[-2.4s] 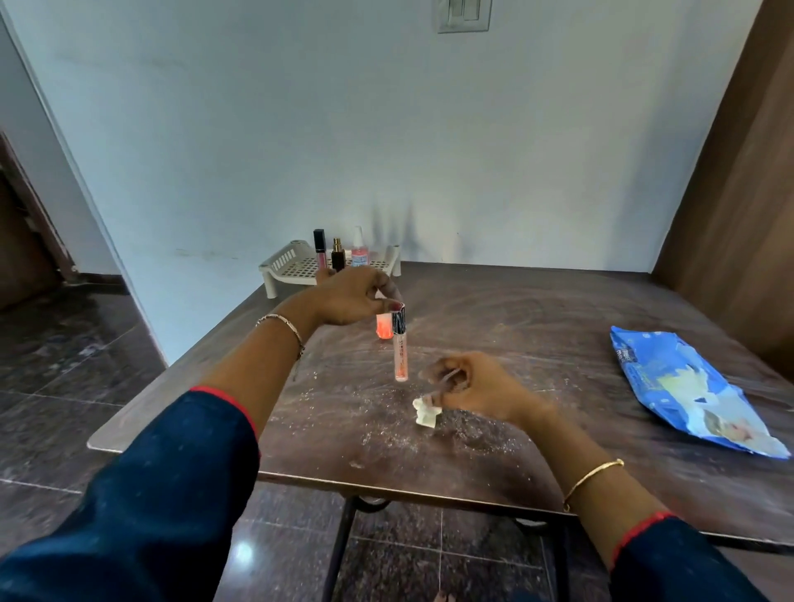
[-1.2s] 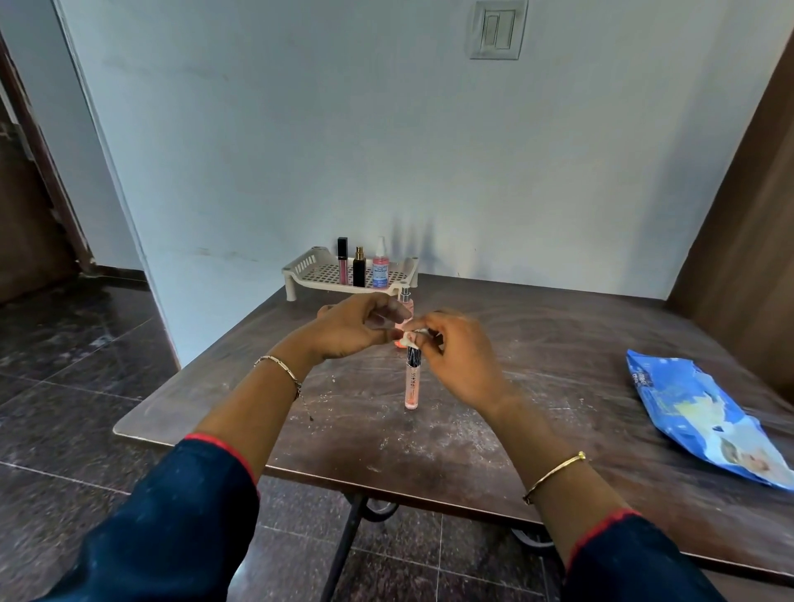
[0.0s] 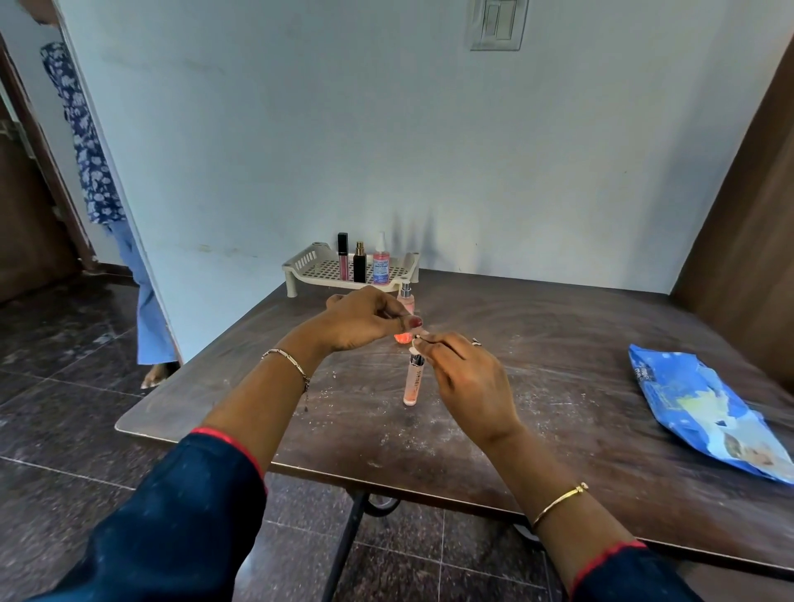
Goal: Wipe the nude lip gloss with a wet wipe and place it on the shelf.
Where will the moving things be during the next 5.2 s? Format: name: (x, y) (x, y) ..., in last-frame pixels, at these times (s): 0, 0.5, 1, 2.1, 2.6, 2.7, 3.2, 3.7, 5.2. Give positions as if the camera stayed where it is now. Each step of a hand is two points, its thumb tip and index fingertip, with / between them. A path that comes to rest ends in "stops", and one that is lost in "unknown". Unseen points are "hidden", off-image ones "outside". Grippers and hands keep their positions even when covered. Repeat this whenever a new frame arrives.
crumpled white wet wipe: (418, 344) (411, 375) (408, 352) (404, 392) (402, 381) (401, 390) (412, 336) (402, 400) (405, 361)
left hand: (422, 315)/(417, 325) (428, 329)/(406, 330) (419, 330)/(408, 329) (421, 333)/(406, 332) (421, 332)/(408, 331) (418, 333)/(408, 331) (412, 333)/(415, 327) (414, 331)/(415, 328) (410, 326)/(411, 322)
right hand: (430, 355)/(422, 340) (417, 381)/(413, 374) (424, 375)/(411, 353) (419, 400)/(409, 390) (423, 403)/(408, 387) (417, 403)/(404, 391) (423, 337)/(418, 332) (416, 411)/(407, 405) (399, 360)/(409, 352)

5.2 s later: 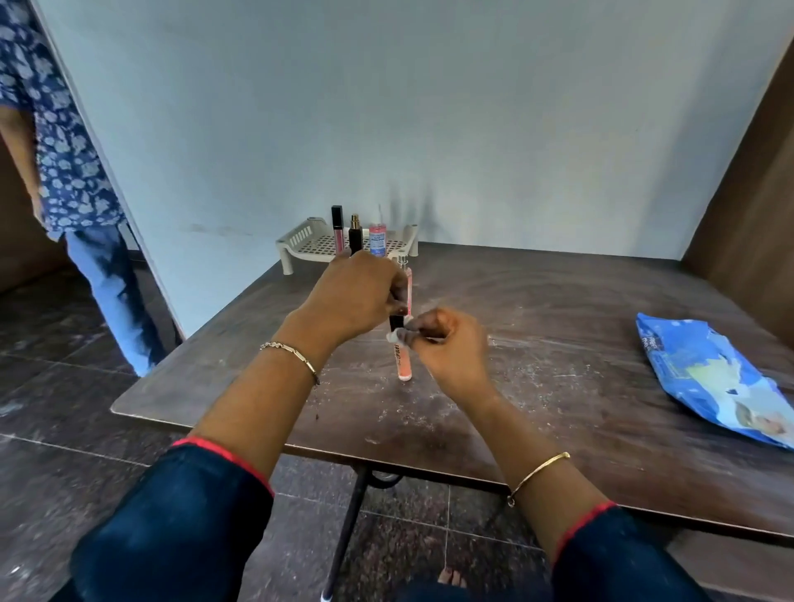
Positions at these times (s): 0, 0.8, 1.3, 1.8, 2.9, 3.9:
crumpled white wet wipe: (401, 336) (406, 328) (412, 379) (417, 328) (404, 381) (400, 379)
left hand: (405, 300)/(406, 296) (397, 319)/(409, 309) (400, 321)/(412, 309) (400, 321)/(420, 311) (397, 326)/(385, 321) (394, 330)/(397, 320)
right hand: (395, 335)/(405, 327) (407, 329)/(415, 319) (413, 380)/(418, 370) (420, 332)/(419, 315) (393, 388)/(405, 376) (403, 383)/(403, 375)

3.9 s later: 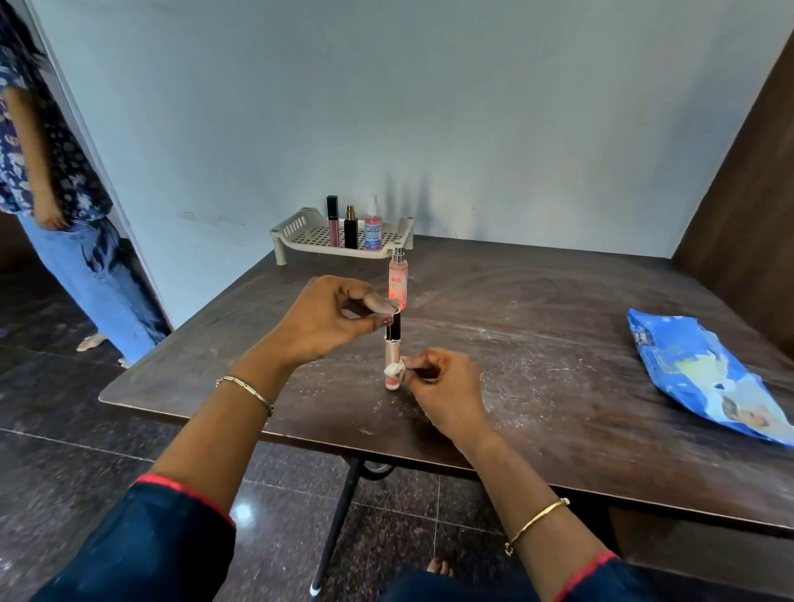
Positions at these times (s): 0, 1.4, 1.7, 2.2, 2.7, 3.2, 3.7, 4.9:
nude lip gloss with black cap: (393, 351) (393, 359) (392, 360) (394, 360) (394, 359) (390, 357) (376, 355) (371, 344)
crumpled white wet wipe: (395, 370) (399, 337) (401, 342) (401, 362) (403, 335) (402, 355) (387, 339) (399, 358)
left hand: (390, 320)/(393, 311) (398, 326)/(398, 314) (397, 324)/(398, 316) (398, 326)/(398, 317) (395, 326)/(396, 320) (400, 325)/(401, 313) (387, 330)/(383, 316) (384, 347)/(366, 327)
right hand: (397, 374)/(398, 366) (399, 339)/(402, 328) (399, 342)/(400, 328) (399, 376)/(402, 352) (400, 345)/(404, 326) (402, 367)/(410, 349) (387, 338)/(389, 326) (393, 310)/(378, 296)

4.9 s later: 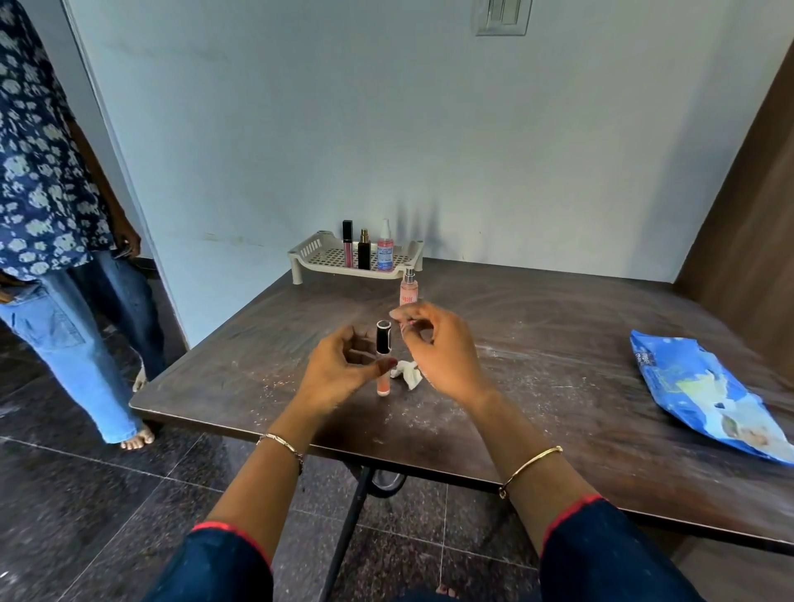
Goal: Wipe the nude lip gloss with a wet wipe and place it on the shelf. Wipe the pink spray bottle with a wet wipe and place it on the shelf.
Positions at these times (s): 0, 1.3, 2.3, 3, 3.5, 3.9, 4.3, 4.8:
nude lip gloss with black cap: (383, 359) (330, 238) stops
crumpled white wet wipe: (408, 374) (408, 374) (408, 374) (408, 374) (408, 374) (406, 375) (407, 362) (412, 320)
pink spray bottle: (408, 294) (408, 294) (408, 294) (408, 294) (408, 302) (404, 319) (388, 341) (398, 344)
left hand: (396, 361)/(379, 343) (333, 235)/(329, 227) (339, 236)/(322, 218) (395, 252)/(393, 251) (414, 274)/(414, 268) (400, 280)/(401, 276) (391, 297)/(393, 293) (393, 303)/(401, 296)
right hand: (405, 326)/(391, 313) (342, 213)/(327, 206) (362, 206)/(344, 198) (424, 247)/(411, 242) (427, 290)/(417, 288) (415, 375)/(405, 359) (412, 359)/(410, 351) (418, 325)/(413, 313)

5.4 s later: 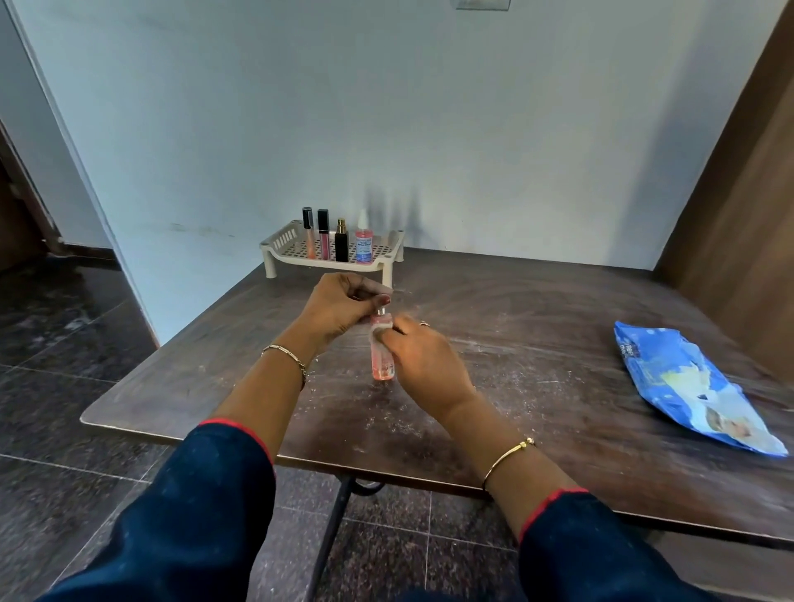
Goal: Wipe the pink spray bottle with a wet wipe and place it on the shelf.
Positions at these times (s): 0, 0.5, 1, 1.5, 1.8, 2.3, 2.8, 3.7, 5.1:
crumpled white wet wipe: (376, 335) (376, 371) (375, 376) (374, 329) (365, 382) (366, 379) (355, 346) (347, 379) (446, 353)
pink spray bottle: (382, 345) (388, 334) (386, 343) (378, 350) (374, 341) (372, 342) (361, 348) (354, 344) (415, 385)
left hand: (387, 303)/(388, 295) (401, 308)/(401, 297) (401, 306)/(400, 297) (386, 306)/(392, 297) (379, 302)/(386, 296) (387, 307)/(388, 298) (370, 303)/(375, 298) (367, 300)/(369, 293) (406, 340)/(412, 327)
right hand: (391, 353)/(379, 336) (406, 378)/(389, 370) (402, 391)/(383, 377) (386, 329)/(379, 320) (394, 387)/(373, 378) (384, 379)/(368, 369) (373, 355)/(359, 344) (367, 380)/(351, 371) (453, 360)/(453, 347)

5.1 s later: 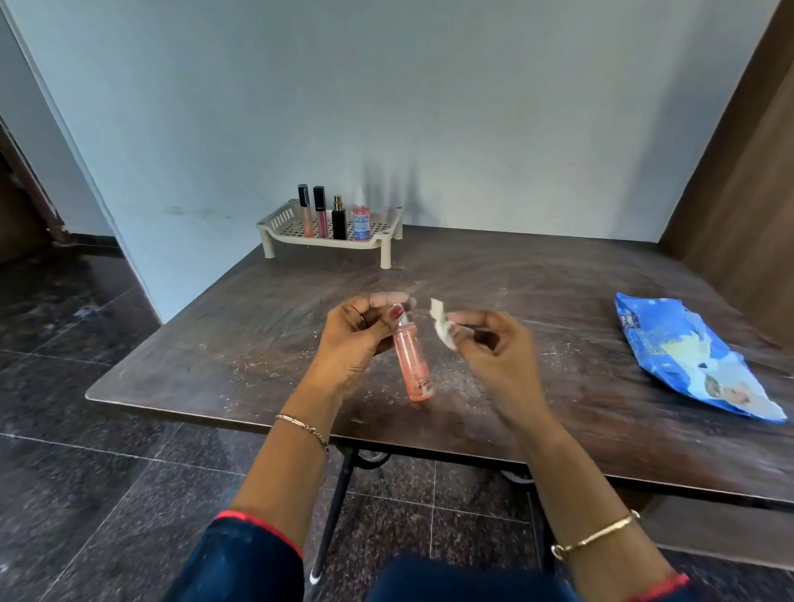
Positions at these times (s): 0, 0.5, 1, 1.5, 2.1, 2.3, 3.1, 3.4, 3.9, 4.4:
crumpled white wet wipe: (443, 325) (417, 375) (409, 338) (419, 362) (432, 369) (445, 359) (438, 348) (438, 348) hidden hidden
pink spray bottle: (412, 357) (406, 352) (420, 369) (418, 354) (420, 348) (412, 341) (356, 265) (292, 199) (279, 197) (284, 211)
left hand: (402, 312)/(407, 299) (394, 318)/(402, 303) (404, 321)/(415, 298) (410, 324)/(422, 307) (411, 322)/(410, 305) (397, 312)/(395, 296) (352, 224)/(335, 222) (296, 160)/(280, 156) (283, 171)/(274, 166) (290, 187)/(280, 183)
right hand: (449, 331)/(449, 319) (420, 383)/(419, 380) (411, 344)/(418, 340) (416, 383)/(432, 379) (432, 387)/(448, 385) (453, 374)/(462, 376) (344, 251)/(322, 200) (309, 185)/(283, 147) (296, 170)/(272, 156) (301, 188)/(281, 172)

